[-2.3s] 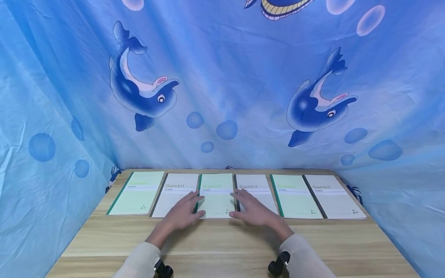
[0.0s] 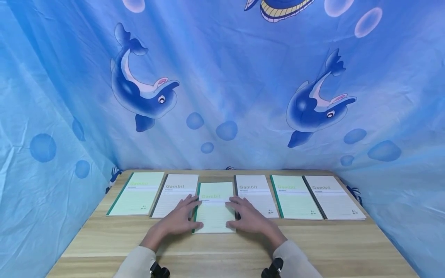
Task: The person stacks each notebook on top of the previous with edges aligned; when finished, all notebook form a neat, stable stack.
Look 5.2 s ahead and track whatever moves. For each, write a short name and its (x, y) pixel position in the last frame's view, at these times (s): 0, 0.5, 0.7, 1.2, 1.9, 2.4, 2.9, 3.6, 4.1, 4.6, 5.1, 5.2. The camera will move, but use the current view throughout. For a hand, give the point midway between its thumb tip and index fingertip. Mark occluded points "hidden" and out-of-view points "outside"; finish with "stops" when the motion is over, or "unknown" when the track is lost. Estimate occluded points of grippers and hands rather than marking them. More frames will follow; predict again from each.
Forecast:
light green notebook with green spine: (215, 207) (216, 211) (216, 212) (215, 214) (216, 214) (215, 214) (216, 212) (214, 202) (228, 194) (250, 192) (256, 195) (256, 195)
left hand: (198, 215) (198, 218) (198, 221) (194, 220) (189, 223) (190, 224) (190, 220) (187, 208) (203, 203) (226, 202) (236, 205) (236, 206)
right hand: (222, 215) (223, 219) (222, 222) (230, 225) (233, 226) (233, 225) (233, 225) (228, 220) (245, 206) (267, 200) (274, 201) (274, 202)

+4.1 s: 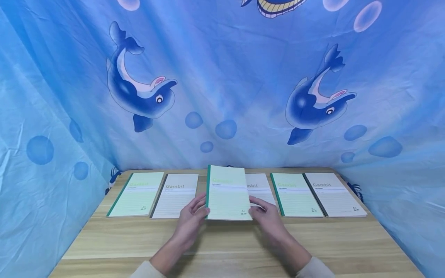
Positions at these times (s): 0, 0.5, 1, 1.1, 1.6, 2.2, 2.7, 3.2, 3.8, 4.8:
light green notebook with green spine: (228, 193) (250, 191) (256, 194) stops
left hand: (203, 203) (226, 201) (236, 204) (237, 205) (236, 205) (235, 203) (235, 203) (235, 204) (236, 203) (271, 203)
right hand: (246, 204) (267, 199) (274, 200) (274, 200) (274, 201) (273, 200) (273, 203) (273, 203) (273, 202) (294, 198)

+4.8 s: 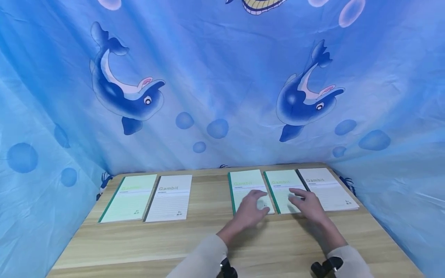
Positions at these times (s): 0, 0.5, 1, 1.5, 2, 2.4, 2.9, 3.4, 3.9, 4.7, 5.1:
light green notebook with green spine: (289, 191) (289, 190) (289, 196) (292, 200) (292, 201) (292, 201) (295, 202) (295, 201) (296, 196) (270, 188) (256, 189)
left hand: (265, 202) (284, 216) (283, 216) (285, 218) (278, 219) (280, 218) (281, 213) (281, 213) (281, 208) (248, 204) (234, 204)
right hand: (287, 195) (297, 204) (302, 206) (309, 208) (316, 209) (315, 210) (317, 212) (317, 212) (315, 209) (290, 198) (273, 195)

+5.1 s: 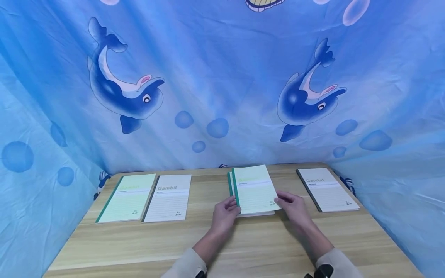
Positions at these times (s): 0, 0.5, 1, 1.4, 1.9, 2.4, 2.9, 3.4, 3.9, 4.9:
left hand: (234, 204) (231, 205) (230, 207) (229, 206) (230, 206) (231, 209) (230, 209) (231, 208) (231, 209) (192, 190)
right hand: (274, 196) (268, 198) (266, 200) (266, 200) (267, 201) (266, 200) (266, 201) (266, 201) (267, 201) (258, 189)

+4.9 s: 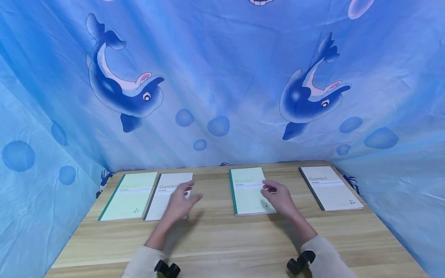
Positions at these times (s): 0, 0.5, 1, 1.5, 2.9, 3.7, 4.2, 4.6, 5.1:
white notebook with gray spine: (167, 194) (167, 194) (167, 194) (170, 196) (169, 193) (171, 186) (186, 184) (209, 185) (232, 185)
left hand: (193, 189) (152, 194) (145, 199) (147, 201) (145, 195) (146, 191) (161, 189) (185, 191) (209, 191)
right hand: (260, 188) (220, 188) (197, 193) (184, 203) (183, 205) (184, 198) (201, 192) (225, 192) (248, 190)

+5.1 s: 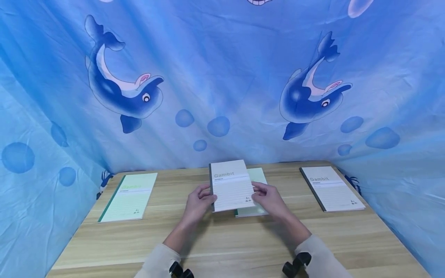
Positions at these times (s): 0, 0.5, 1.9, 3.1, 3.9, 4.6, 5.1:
white notebook with gray spine: (232, 185) (248, 189) (252, 191) stops
left hand: (209, 192) (227, 194) (231, 197) stops
right hand: (248, 191) (265, 194) (268, 198) stops

